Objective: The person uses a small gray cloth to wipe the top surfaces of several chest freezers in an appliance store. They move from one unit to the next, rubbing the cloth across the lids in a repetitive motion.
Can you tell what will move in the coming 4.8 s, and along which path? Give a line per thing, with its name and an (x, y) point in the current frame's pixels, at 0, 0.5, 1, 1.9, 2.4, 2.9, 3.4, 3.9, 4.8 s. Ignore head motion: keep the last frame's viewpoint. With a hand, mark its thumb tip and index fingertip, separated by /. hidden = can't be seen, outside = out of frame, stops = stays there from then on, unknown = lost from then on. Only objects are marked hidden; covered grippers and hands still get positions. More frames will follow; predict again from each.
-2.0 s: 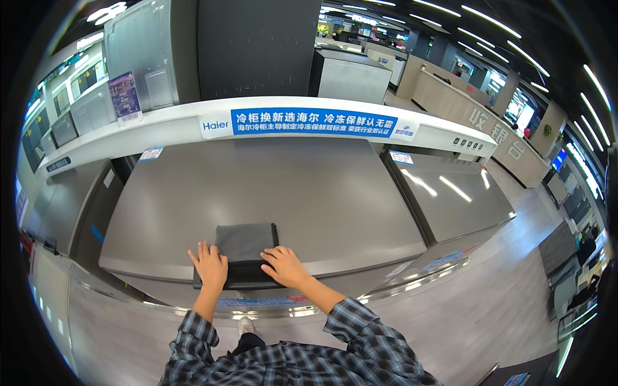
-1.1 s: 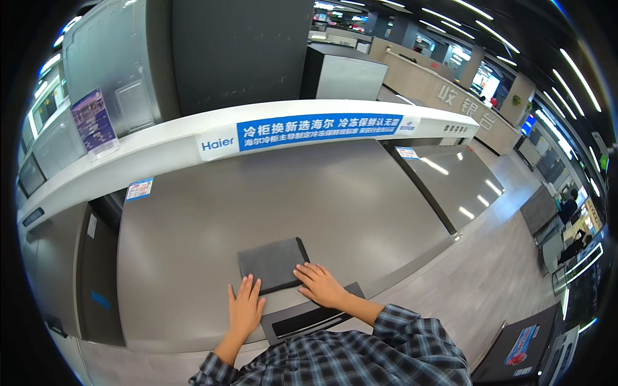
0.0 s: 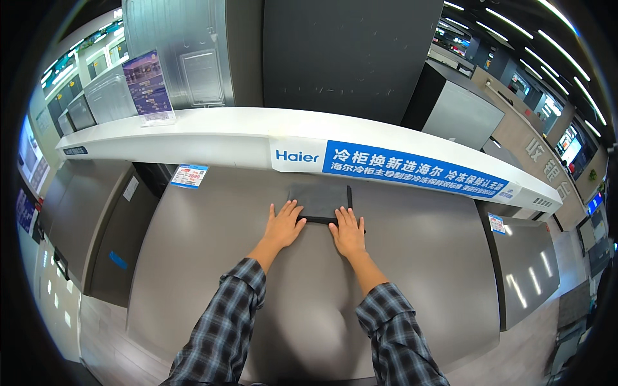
folded gray cloth: (321, 203) (321, 190) (299, 187) (259, 232) (251, 333) (249, 354) (246, 361) (208, 351) (185, 296)
left hand: (304, 223)/(299, 209) (305, 210)/(301, 197) (278, 205)/(274, 194) (241, 257)/(234, 236) (238, 363)/(224, 340) (234, 378)/(222, 360) (224, 372)/(224, 364) (191, 365)/(187, 353) (173, 319)/(168, 299)

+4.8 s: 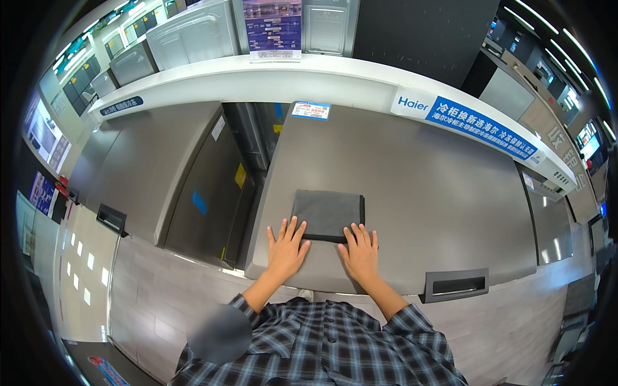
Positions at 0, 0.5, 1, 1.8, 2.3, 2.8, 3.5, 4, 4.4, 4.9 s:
folded gray cloth: (328, 214) (335, 157) (338, 130) (337, 115) (330, 114) (307, 116) (295, 154) (286, 193) (278, 218) (272, 259)
left hand: (308, 244)/(303, 223) (320, 178)/(313, 162) (324, 146)/(318, 134) unknown
right hand: (339, 246)/(348, 229) (345, 179)/(352, 167) (346, 151)/(353, 141) (344, 134)/(352, 124) (333, 132)/(343, 122) (314, 135)/(321, 123) (300, 181)/(307, 163) (294, 227)/(300, 205) (288, 255)/(292, 232) (292, 291)/(292, 272)

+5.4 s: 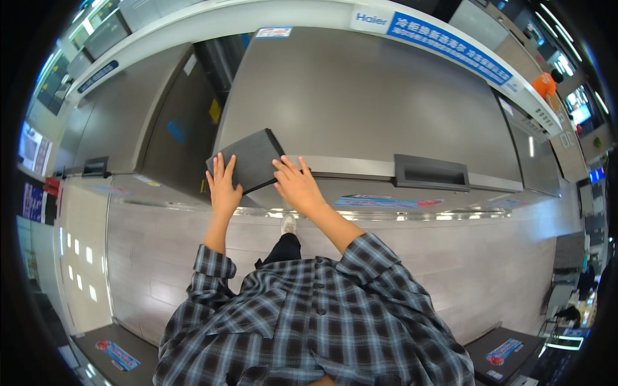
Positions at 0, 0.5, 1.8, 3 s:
folded gray cloth: (247, 162) (272, 163) (352, 161) (399, 184)
left hand: (236, 185)/(231, 156) (254, 183)/(249, 164) (339, 187)/(337, 165) (392, 194)/(393, 189)
right hand: (276, 185)/(278, 175) (295, 183)/(295, 167) (344, 180)/(358, 160) (401, 191)/(407, 185)

